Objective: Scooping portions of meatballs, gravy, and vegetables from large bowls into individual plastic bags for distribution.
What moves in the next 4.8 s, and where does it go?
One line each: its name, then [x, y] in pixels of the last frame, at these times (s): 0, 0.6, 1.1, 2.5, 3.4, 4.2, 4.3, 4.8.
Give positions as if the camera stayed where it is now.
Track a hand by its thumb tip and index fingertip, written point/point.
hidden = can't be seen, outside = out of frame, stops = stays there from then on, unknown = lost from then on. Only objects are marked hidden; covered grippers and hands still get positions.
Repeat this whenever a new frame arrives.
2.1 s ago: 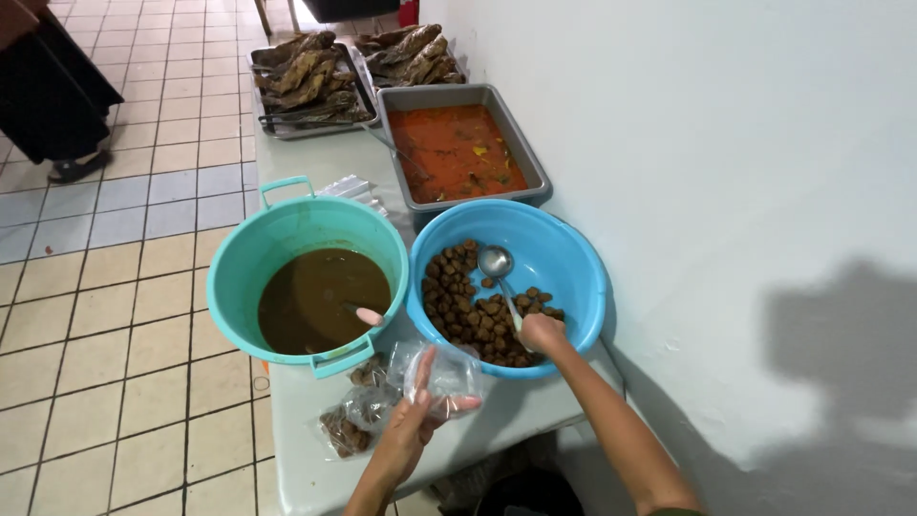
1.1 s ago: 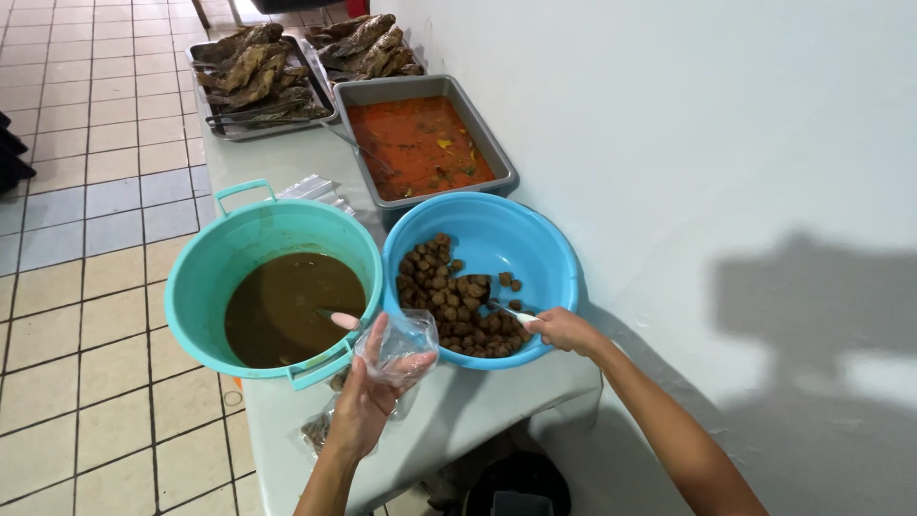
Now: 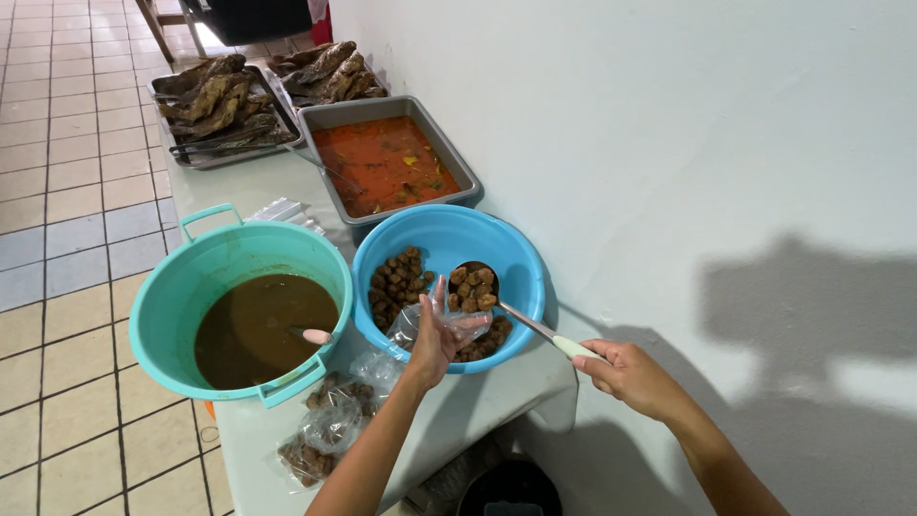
metal ladle with pale green handle: [530, 322] [529, 319] [530, 318] [456, 317] [522, 291] [529, 264] [519, 266] [494, 301]
clear plastic bag: [437, 327] [436, 325] [437, 324] [386, 282] [415, 285] [423, 280] [404, 291] [150, 495]
left hand: [421, 295]/[439, 281] [423, 293]/[439, 279] [425, 292]/[442, 277] [330, 277]/[362, 253] [370, 278]/[400, 260] [369, 283]/[405, 254] [339, 299]/[389, 262] outside/[114, 477]
right hand: [575, 359]/[567, 359] [576, 357]/[571, 357] [578, 357]/[571, 356] [466, 325]/[478, 342] [559, 320]/[551, 327] [562, 321]/[554, 312] [545, 305]/[545, 299] [400, 323]/[401, 295]

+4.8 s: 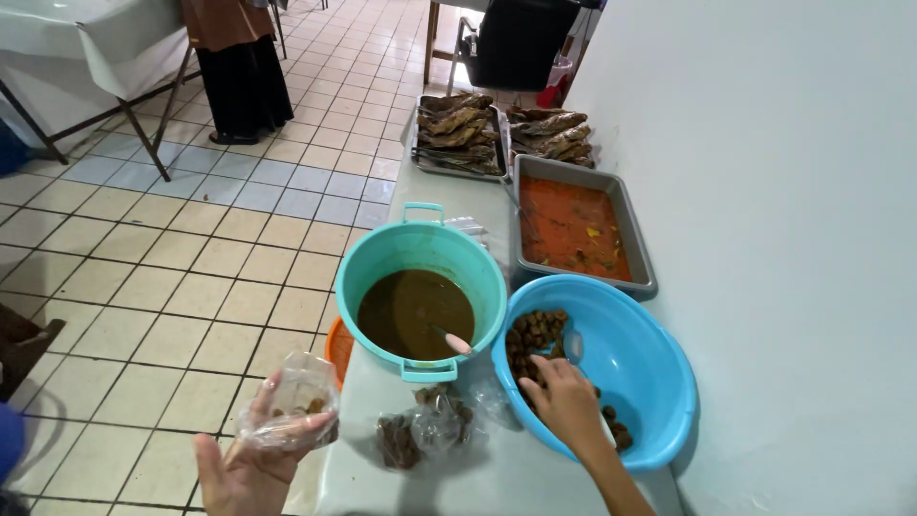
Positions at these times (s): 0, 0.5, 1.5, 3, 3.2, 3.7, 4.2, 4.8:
metal ladle with pink handle: [447, 337] [447, 340] [437, 320] [433, 321] [426, 310] [435, 300] [436, 330] [494, 318]
clear plastic bag: [294, 409] [235, 341] [236, 362] [273, 362] [274, 359] [274, 358] [293, 317] [344, 306]
left hand: [192, 434]/[278, 378] [147, 336]/[231, 320] [150, 350]/[232, 334] [199, 347]/[276, 341] [200, 341]/[277, 338] [202, 341]/[278, 337] [224, 295]/[304, 291] [289, 256]/[362, 268]
right hand: [525, 383]/[537, 358] [456, 358]/[480, 347] [448, 343]/[454, 340] [445, 340]/[453, 328] [451, 317]/[453, 315] [441, 321]/[448, 307] [477, 332]/[473, 335] [555, 330]/[547, 333]

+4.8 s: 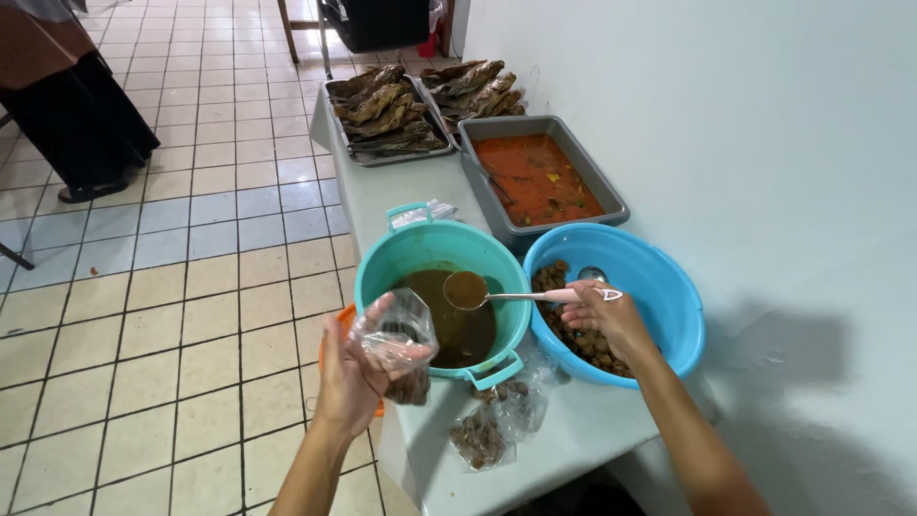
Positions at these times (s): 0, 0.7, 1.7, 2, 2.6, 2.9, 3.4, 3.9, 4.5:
metal ladle with pink handle: [527, 295] [529, 294] [508, 319] [530, 305] [530, 293] [528, 296] [533, 276] [510, 303] [551, 266]
clear plastic bag: [398, 344] [430, 346] [421, 344] [422, 343] [431, 346] [428, 344] [404, 314] [417, 226] [423, 283]
left hand: [325, 318]/[393, 298] [385, 297]/[418, 292] [356, 302]/[415, 292] [359, 301]/[418, 292] [370, 294]/[423, 288] [363, 296]/[422, 288] [303, 276]/[386, 255] [368, 178]/[396, 167] [362, 249]/[415, 244]
right hand: [582, 284]/[570, 288] [600, 283]/[583, 283] [535, 305]/[531, 307] [570, 296]/[562, 298] [597, 286]/[580, 286] [598, 286]/[582, 286] [591, 270]/[577, 272] [511, 300]/[514, 296] [607, 260]/[593, 263]

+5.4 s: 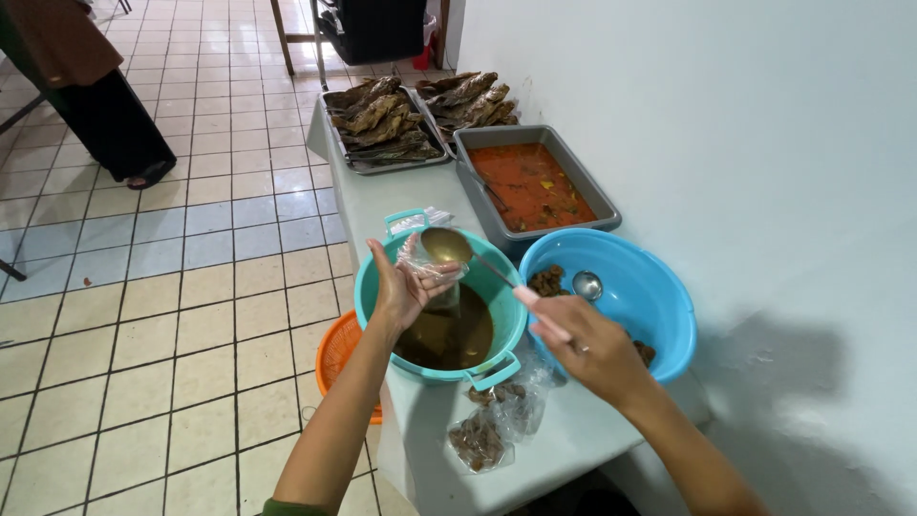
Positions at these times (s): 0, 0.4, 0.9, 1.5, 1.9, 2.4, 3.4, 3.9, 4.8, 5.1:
metal ladle with pink handle: [506, 281] [471, 335] [460, 345] [447, 357] stops
clear plastic bag: [434, 271] [422, 246] [555, 301] [608, 434] [609, 448] [621, 500] [783, 483] [603, 418] [582, 432] [583, 436]
left hand: [365, 242]/[415, 233] [337, 200]/[402, 204] [451, 253]/[546, 273] [566, 407]/[564, 396] [622, 407]/[608, 383] [621, 408]/[607, 408] [728, 454]/[732, 448] [597, 412]/[599, 398] [588, 413]/[582, 406] [580, 418]/[586, 409]
right hand: [539, 328]/[538, 304] [476, 374]/[469, 360] [606, 362]/[565, 363] [651, 408]/[655, 407] [615, 424]/[622, 402] [615, 440]/[608, 389] [693, 449]/[677, 444] [596, 415]/[612, 397] [594, 430]/[600, 424] [586, 421]/[600, 427]

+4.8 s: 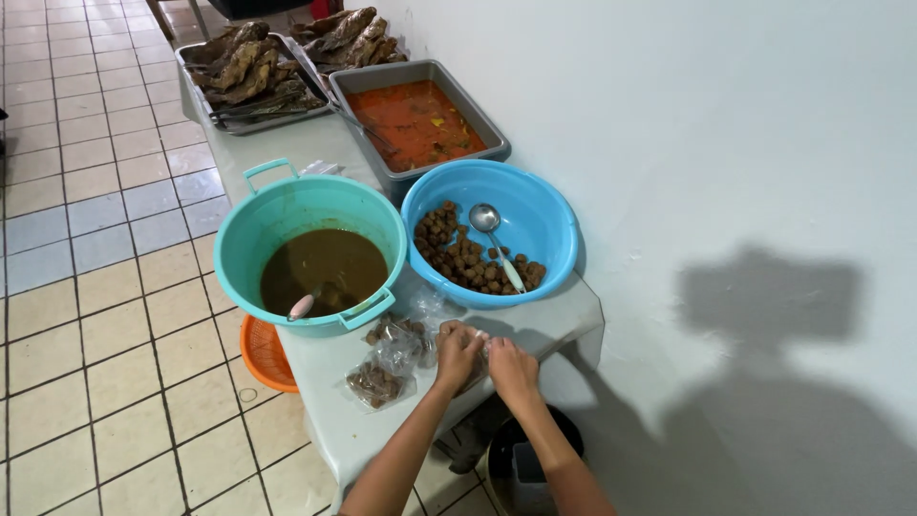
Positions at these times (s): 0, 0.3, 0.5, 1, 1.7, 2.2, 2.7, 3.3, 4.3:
metal ladle with pink handle: [308, 302] [308, 302] [308, 302] [308, 302] [308, 302] [308, 302] [308, 302] [366, 245] [397, 213]
clear plastic bag: [477, 357] [478, 360] [471, 355] [492, 346] [470, 337] stops
clear plastic bag with meatballs: [377, 383] [377, 383] [377, 383] [377, 383] [391, 385] [375, 423] [240, 404] [103, 272] [282, 254]
left hand: [482, 338]/[477, 332] [475, 344]/[480, 335] [476, 342]/[480, 338] [493, 340]/[492, 333] [381, 371]/[390, 373] [359, 412]/[373, 402] [275, 407]/[284, 372] [126, 283]/[144, 247] [256, 234]/[294, 229]
right hand: [488, 352]/[494, 346] [477, 345]/[495, 349] [478, 334]/[483, 345] [501, 298]/[498, 313] [410, 358]/[413, 337] [394, 370]/[395, 373] [322, 288]/[347, 295] [381, 258]/[397, 254] [422, 215]/[449, 232]

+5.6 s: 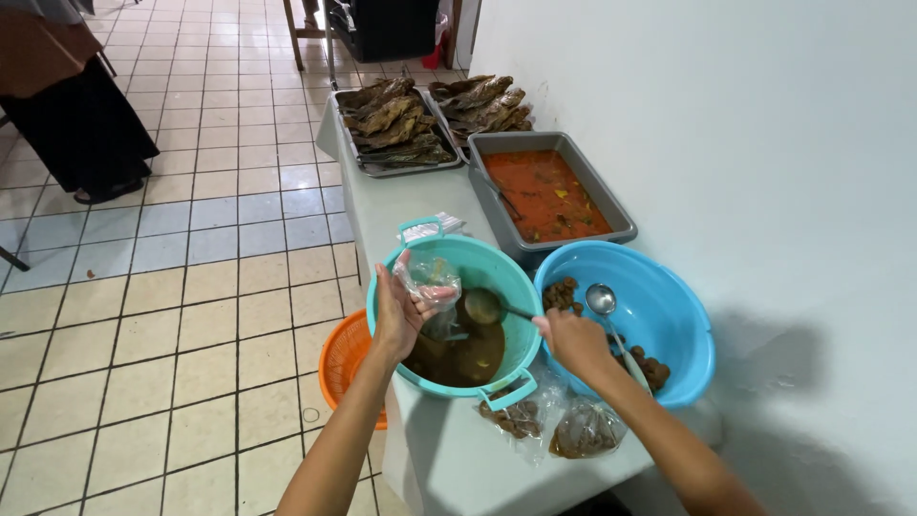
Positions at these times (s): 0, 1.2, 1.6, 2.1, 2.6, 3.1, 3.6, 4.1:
metal ladle with pink handle: [524, 314] [530, 314] [490, 315] [494, 309] [529, 271] [516, 283] [507, 297] [525, 289]
clear plastic bag with meatballs: [434, 297] [428, 299] [415, 305] [405, 314] [431, 317] [444, 313] [427, 302] [426, 311]
left hand: [374, 266]/[408, 252] [365, 269]/[407, 255] [350, 277]/[396, 264] [341, 290]/[388, 276] [378, 282]/[413, 274] [387, 269]/[423, 262] [369, 265]/[405, 255] [369, 277]/[411, 270]
right hand: [535, 326]/[553, 331] [547, 317]/[565, 332] [493, 316]/[507, 324] [503, 314]/[526, 330] [564, 271]/[583, 291] [533, 300]/[552, 309] [519, 312]/[534, 312] [547, 297]/[566, 317]

